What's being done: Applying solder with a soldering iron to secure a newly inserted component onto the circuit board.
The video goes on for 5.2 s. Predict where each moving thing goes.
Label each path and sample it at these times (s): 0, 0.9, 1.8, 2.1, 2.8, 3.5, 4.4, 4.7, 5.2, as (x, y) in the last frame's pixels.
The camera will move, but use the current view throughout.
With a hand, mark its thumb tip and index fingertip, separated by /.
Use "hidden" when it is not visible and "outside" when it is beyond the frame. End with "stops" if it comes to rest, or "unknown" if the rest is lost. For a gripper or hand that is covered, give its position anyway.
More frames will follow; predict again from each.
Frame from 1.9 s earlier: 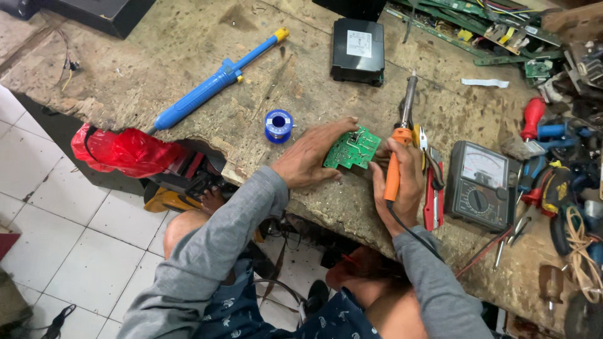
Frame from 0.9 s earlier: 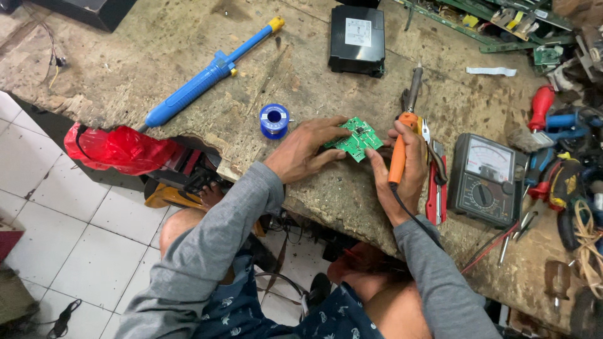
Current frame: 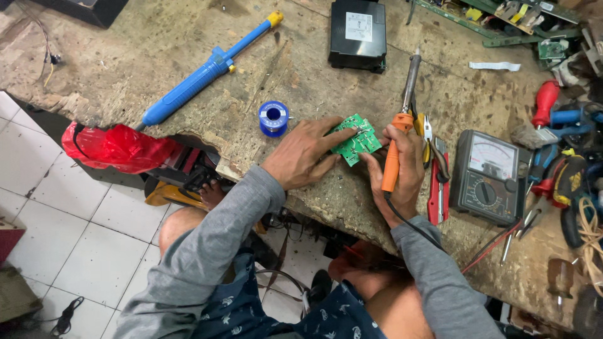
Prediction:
left hand: (338, 153)/(356, 130) (343, 128)/(351, 110) (315, 103)/(313, 107) (321, 107)/(320, 106) (325, 107)/(323, 109) (323, 109)/(322, 108) (331, 105)/(333, 106) (335, 107)/(337, 105) (325, 108)/(331, 93)
right hand: (364, 150)/(392, 127) (371, 146)/(396, 123) (367, 150)/(394, 125) (367, 150)/(393, 125) (369, 148)/(388, 126) (371, 148)/(389, 128) (375, 148)/(392, 129) (377, 146)/(391, 127) (384, 145)/(398, 127)

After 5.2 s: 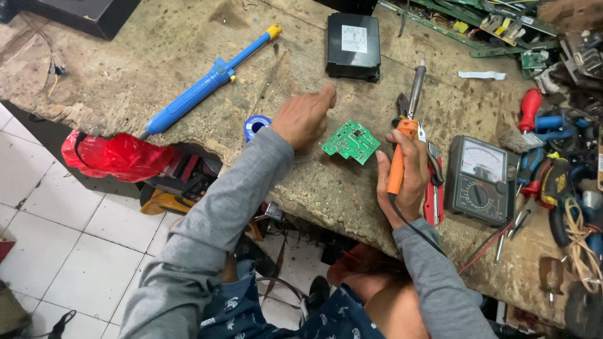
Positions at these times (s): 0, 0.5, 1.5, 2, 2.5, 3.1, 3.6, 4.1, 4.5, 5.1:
orange-handled soldering iron: (407, 128) (408, 125) (393, 131) (402, 132) (391, 155) (365, 178) (363, 173) (373, 170) (430, 235) (395, 258)
short piece of thin wire: hidden hidden hidden (374, 153) (329, 119) (316, 109) (317, 108) (316, 108) (332, 141) (352, 183)
left hand: (323, 115)/(329, 101) (336, 115)/(344, 95) (366, 153)/(372, 118) (371, 158)/(373, 154) (326, 119)/(328, 117) (312, 114)/(315, 112) (314, 112)/(317, 111) (313, 112)/(316, 112) (329, 183)/(318, 187) (343, 187)/(338, 186)
right hand: (381, 150)/(394, 133) (379, 147)/(398, 127) (373, 150)/(388, 137) (385, 151)/(400, 140) (381, 177)/(388, 165) (360, 198)/(360, 190) (361, 192)/(358, 185) (373, 188)/(371, 181) (435, 263)/(436, 247) (398, 278)/(399, 269)

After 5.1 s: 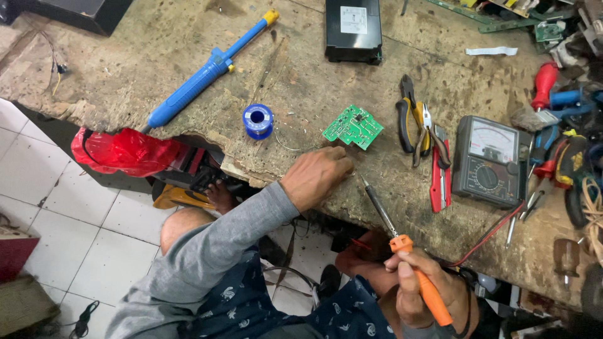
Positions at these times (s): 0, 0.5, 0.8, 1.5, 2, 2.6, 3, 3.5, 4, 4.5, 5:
orange-handled soldering iron: (401, 245) (396, 243) (388, 241) (376, 237) (388, 239) (394, 240) (397, 240) (434, 230) (402, 117) (400, 117) (400, 121)
left hand: (346, 174)/(341, 174) (348, 169)/(342, 168) (349, 168)/(339, 169) (349, 165)/(338, 170) (347, 165)/(339, 167) (346, 166)/(337, 170) (348, 167)/(342, 165) (340, 163)/(346, 152) (349, 144)/(339, 115) (339, 146)/(335, 107) (344, 136)/(344, 116)
right hand: (405, 265)/(406, 255) (397, 264)/(397, 252) (388, 260)/(386, 251) (371, 258)/(371, 249) (387, 256)/(384, 251) (391, 257)/(392, 250) (395, 259)/(397, 249) (427, 255)/(436, 241) (367, 157)/(392, 124) (366, 150)/(386, 122) (368, 150)/(386, 129)

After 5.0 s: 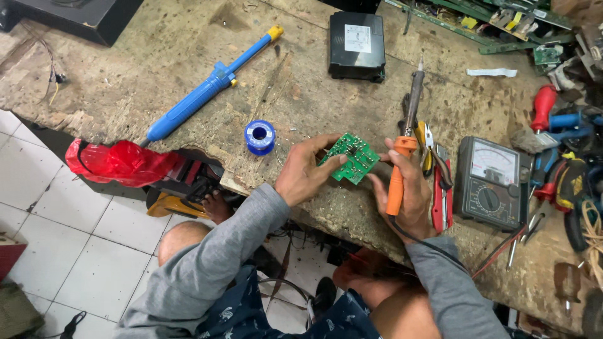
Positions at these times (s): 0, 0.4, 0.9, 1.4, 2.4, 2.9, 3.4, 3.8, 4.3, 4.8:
orange-handled soldering iron: (405, 145) (407, 149) (407, 152) (419, 150) (439, 143) (425, 139) (422, 135) (427, 141) (418, 159) (413, 161)
small green circuit board: (351, 158) (350, 161) (351, 164) (353, 169) (370, 167) (358, 165) (366, 167) (367, 169) (358, 175) (356, 176)
left hand: (348, 156)/(348, 136) (348, 156)/(348, 139) (348, 158)/(348, 141) (350, 155)/(352, 140) (364, 169)/(361, 148) (353, 155)/(352, 137) (345, 153)/(347, 152) (353, 156)/(357, 139) (345, 159)/(352, 141) (347, 162)/(355, 144)
right hand: (372, 172)/(392, 153) (370, 177)/(393, 157) (373, 177)/(394, 159) (374, 178)/(409, 155) (393, 171)/(433, 151) (372, 176)/(413, 143) (386, 166)/(420, 138) (382, 177)/(420, 148) (367, 194)/(403, 173) (366, 195)/(397, 175)

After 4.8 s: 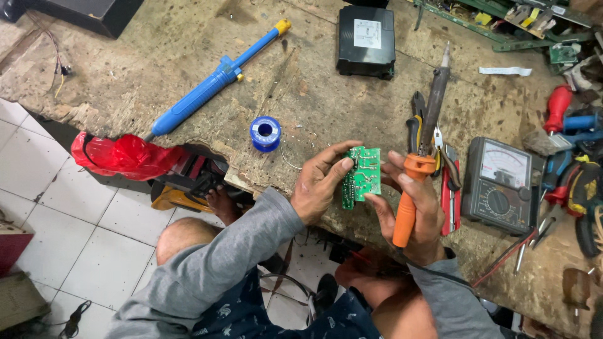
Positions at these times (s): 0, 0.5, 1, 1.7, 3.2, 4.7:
orange-handled soldering iron: (420, 161) (427, 157) (426, 155) (419, 156) (422, 136) (404, 147)
small green circuit board: (361, 175) (363, 172) (364, 178) (360, 180) (369, 157) (361, 164)
left hand: (352, 161)/(361, 142) (353, 157)/(361, 136) (353, 161)/(363, 142) (354, 164)/(365, 146) (345, 148)/(346, 135) (350, 159)/(350, 141)
right hand: (371, 194)/(404, 175) (366, 194)/(405, 169) (363, 200)/(410, 170) (361, 198)/(403, 167) (409, 188)/(427, 138) (366, 194)/(386, 155)

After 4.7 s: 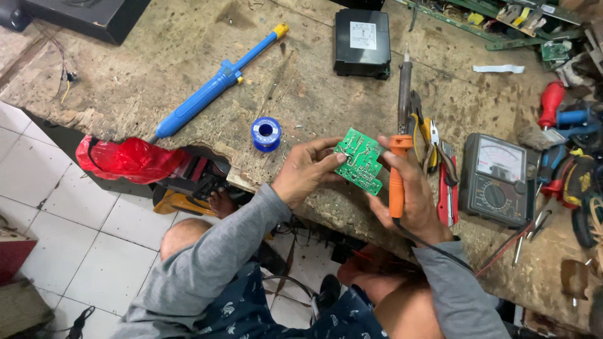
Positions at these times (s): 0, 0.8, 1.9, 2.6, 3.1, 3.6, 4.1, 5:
orange-handled soldering iron: (400, 143) (386, 157) (414, 158) (387, 148) (417, 140) (410, 143) (404, 144) (385, 145)
small green circuit board: (359, 161) (356, 161) (346, 163) (345, 158) (346, 163) stops
left hand: (349, 156)/(348, 139) (344, 158)/(347, 136) (345, 143)/(362, 135) (343, 141)/(352, 122) (342, 144)/(353, 130) (344, 145)/(358, 137) (347, 150)/(355, 133) (346, 151)/(351, 136)
right hand: (365, 190)/(383, 151) (361, 192)/(367, 173) (388, 188)/(399, 166) (376, 180)/(373, 157) (397, 172)/(403, 146) (392, 171)/(396, 147) (370, 175)/(390, 149) (353, 177)/(369, 155)

